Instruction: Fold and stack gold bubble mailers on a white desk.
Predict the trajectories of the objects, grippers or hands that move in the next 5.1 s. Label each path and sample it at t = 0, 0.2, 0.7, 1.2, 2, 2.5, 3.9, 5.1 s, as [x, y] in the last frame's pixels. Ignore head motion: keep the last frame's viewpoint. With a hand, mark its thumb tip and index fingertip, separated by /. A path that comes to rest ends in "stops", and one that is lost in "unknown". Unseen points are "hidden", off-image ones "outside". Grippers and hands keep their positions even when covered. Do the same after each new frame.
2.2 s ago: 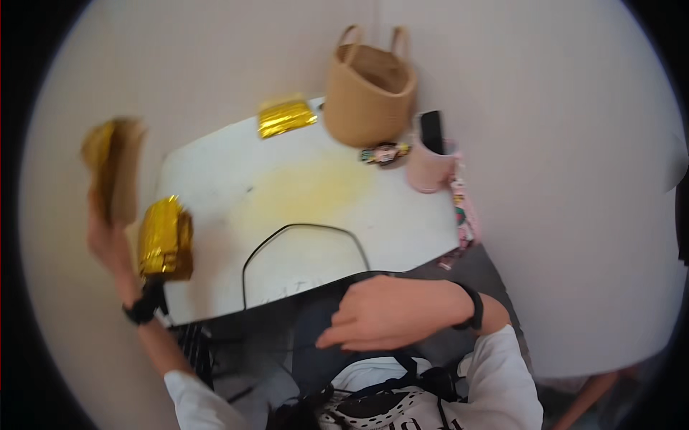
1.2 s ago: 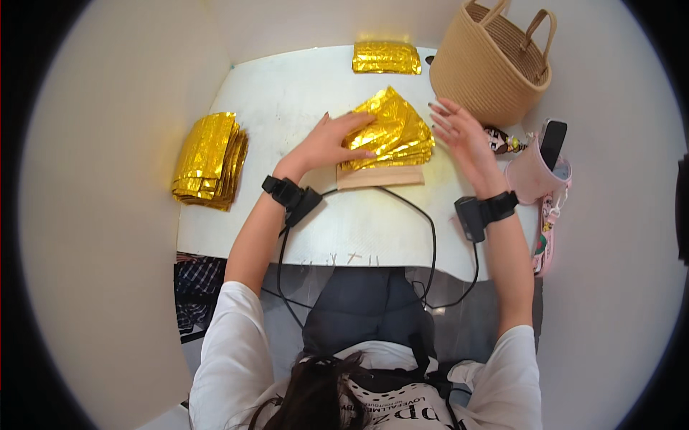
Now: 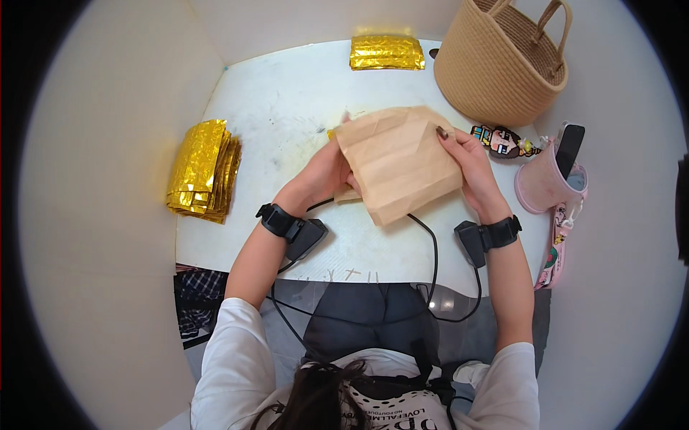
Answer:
gold foil sheet with brown paper backing: [398, 161] [402, 148] [409, 159] [409, 152] [398, 182] [388, 169] [403, 174] [394, 193]
left hand: [357, 126]/[382, 131] [367, 134]/[378, 127] [361, 139]/[376, 126] [362, 139]/[385, 126] [382, 156]/[385, 140] [369, 146]/[375, 129] [389, 196]/[388, 178] [400, 214]/[413, 166]
right hand: [439, 134]/[423, 136] [447, 125]/[431, 125] [454, 133]/[442, 122] [440, 137]/[436, 120] [431, 149]/[423, 137] [453, 189]/[413, 175] [435, 142]/[428, 123] [421, 149]/[405, 140]

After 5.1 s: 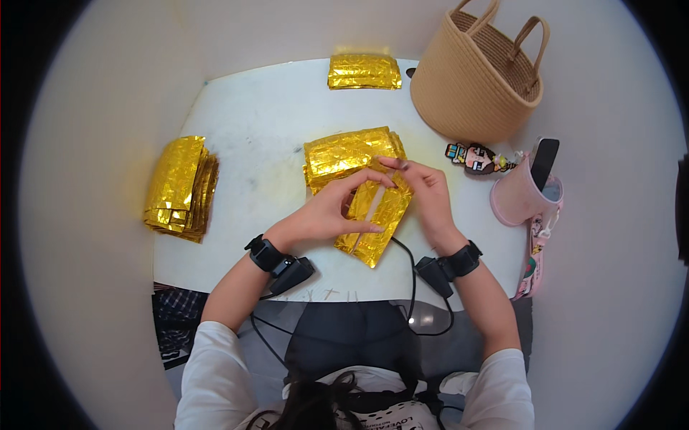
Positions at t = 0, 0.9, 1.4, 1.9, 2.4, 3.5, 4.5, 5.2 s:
gold foil sheet with brown paper backing: [374, 213] [357, 173] [360, 163] [362, 153] [390, 136] [370, 141] [383, 165] [393, 173]
left hand: [381, 233]/[392, 186] [365, 184]/[355, 125] [354, 165]/[345, 124] [353, 161]/[338, 120] [356, 168]/[347, 122] [310, 132]/[317, 127] [344, 156]/[346, 137] [351, 160]/[355, 149]
right hand: [401, 169]/[385, 160] [384, 188]/[385, 142] [370, 225]/[353, 199] [384, 189]/[372, 180] [426, 157]/[441, 157] [399, 175]/[415, 138] [421, 159]/[419, 147] [427, 162]/[420, 156]

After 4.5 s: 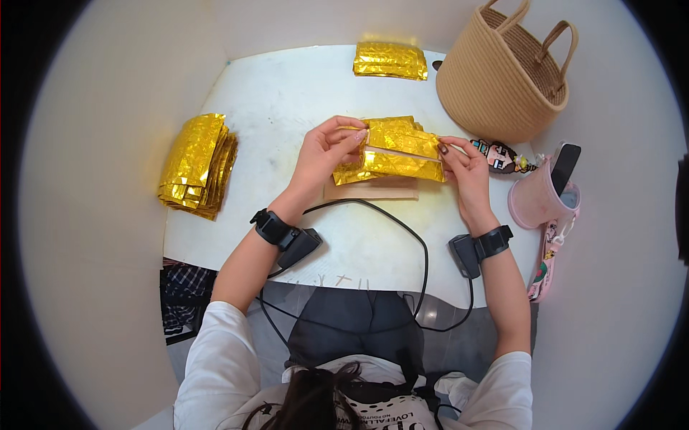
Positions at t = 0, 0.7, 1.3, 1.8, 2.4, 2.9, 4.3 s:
left hand: [365, 142]/[368, 123] [372, 147]/[377, 135] [368, 148]/[377, 145] [370, 152]/[374, 148] [376, 155]/[381, 137] [380, 155]/[388, 143] [376, 160]/[384, 151]
right hand: [442, 151]/[440, 139] [448, 155]/[441, 149] [441, 154]/[437, 149] [434, 160]/[427, 148] [439, 163]/[429, 151] [438, 169]/[436, 164] [431, 167]/[425, 152]

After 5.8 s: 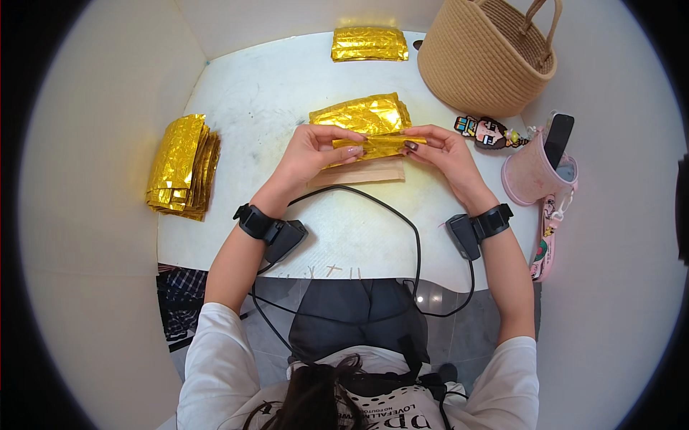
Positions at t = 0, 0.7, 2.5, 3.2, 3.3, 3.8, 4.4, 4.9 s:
gold foil sheet with brown paper backing: [379, 146] [378, 149] [377, 166] [378, 153] [378, 147] [380, 146] [382, 129] [350, 141]
left hand: [356, 152]/[363, 140] [367, 157]/[369, 136] [381, 160]/[393, 148] [373, 153]/[383, 142] [370, 152]/[375, 136] [367, 150]/[373, 140] [350, 123]/[348, 103] [337, 118]/[355, 113]
right hand: [414, 147]/[405, 132] [415, 145]/[409, 138] [407, 151]/[401, 148] [411, 146]/[406, 145] [421, 137]/[415, 137] [420, 139]/[418, 136] [424, 135]/[419, 130] [401, 159]/[394, 150]

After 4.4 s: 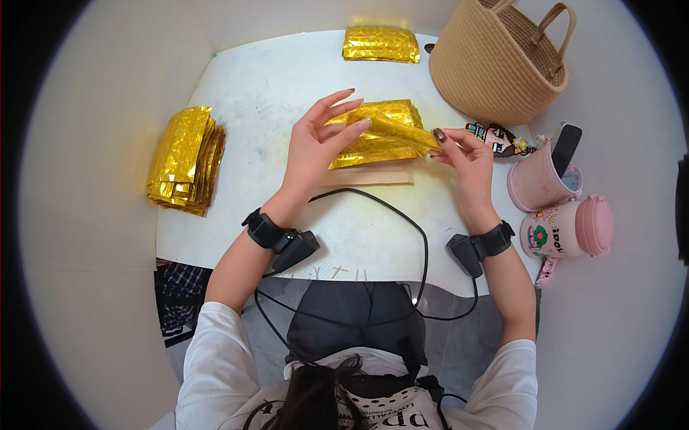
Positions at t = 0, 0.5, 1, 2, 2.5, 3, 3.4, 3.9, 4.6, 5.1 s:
gold foil sheet with brown paper backing: [394, 131] [362, 141] [360, 183] [367, 188] [369, 191] [369, 194] [373, 199] [371, 199] [362, 200] [360, 209]
left hand: [363, 124]/[361, 103] [351, 118]/[368, 113] [382, 143]/[385, 166] [400, 178]/[397, 183] [397, 174]/[391, 190] [396, 171]/[395, 190] [401, 178]/[402, 197] [405, 192]/[400, 200] [402, 190]/[389, 198] [397, 211]/[390, 210]
right hand: [436, 139]/[431, 134] [413, 162]/[406, 153] [417, 160]/[410, 141] [411, 173]/[401, 149] [410, 172]/[404, 150] [410, 174]/[403, 153] [411, 170]/[405, 154] [416, 168]/[407, 157] [414, 169]/[405, 154] [401, 183]/[386, 183]

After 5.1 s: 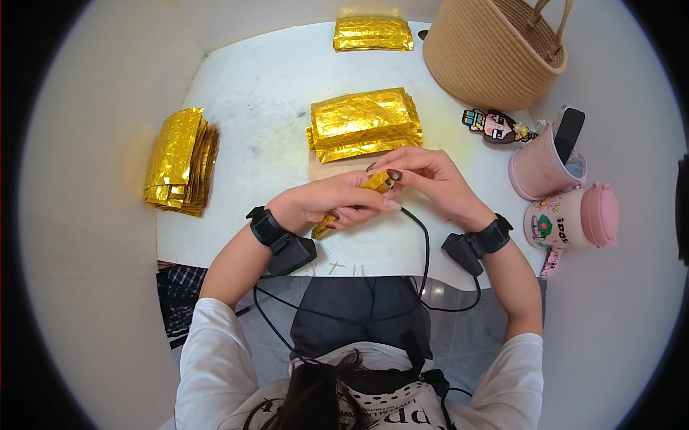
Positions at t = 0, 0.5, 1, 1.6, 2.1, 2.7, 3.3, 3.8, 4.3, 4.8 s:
gold foil sheet with brown paper backing: [354, 202] [354, 211] [352, 190] [360, 195] [361, 199] [375, 178] [401, 125] [392, 125] [388, 131] [375, 145]
left hand: [392, 203]/[385, 203] [395, 217]/[385, 222] [398, 180]/[381, 189] [400, 189]/[394, 194] [402, 195]/[394, 201] [403, 193]/[387, 193] [368, 130]/[376, 121] [369, 134]/[373, 120] [354, 128]/[361, 128] [340, 130]/[350, 130]
right hand: [396, 174]/[379, 175] [399, 191]/[387, 184] [409, 165]/[405, 158] [398, 175]/[398, 167] [393, 184]/[396, 177] [407, 154]/[407, 154] [452, 120]/[448, 128] [441, 123]/[438, 131] [417, 134]/[412, 120] [394, 148]/[389, 137]

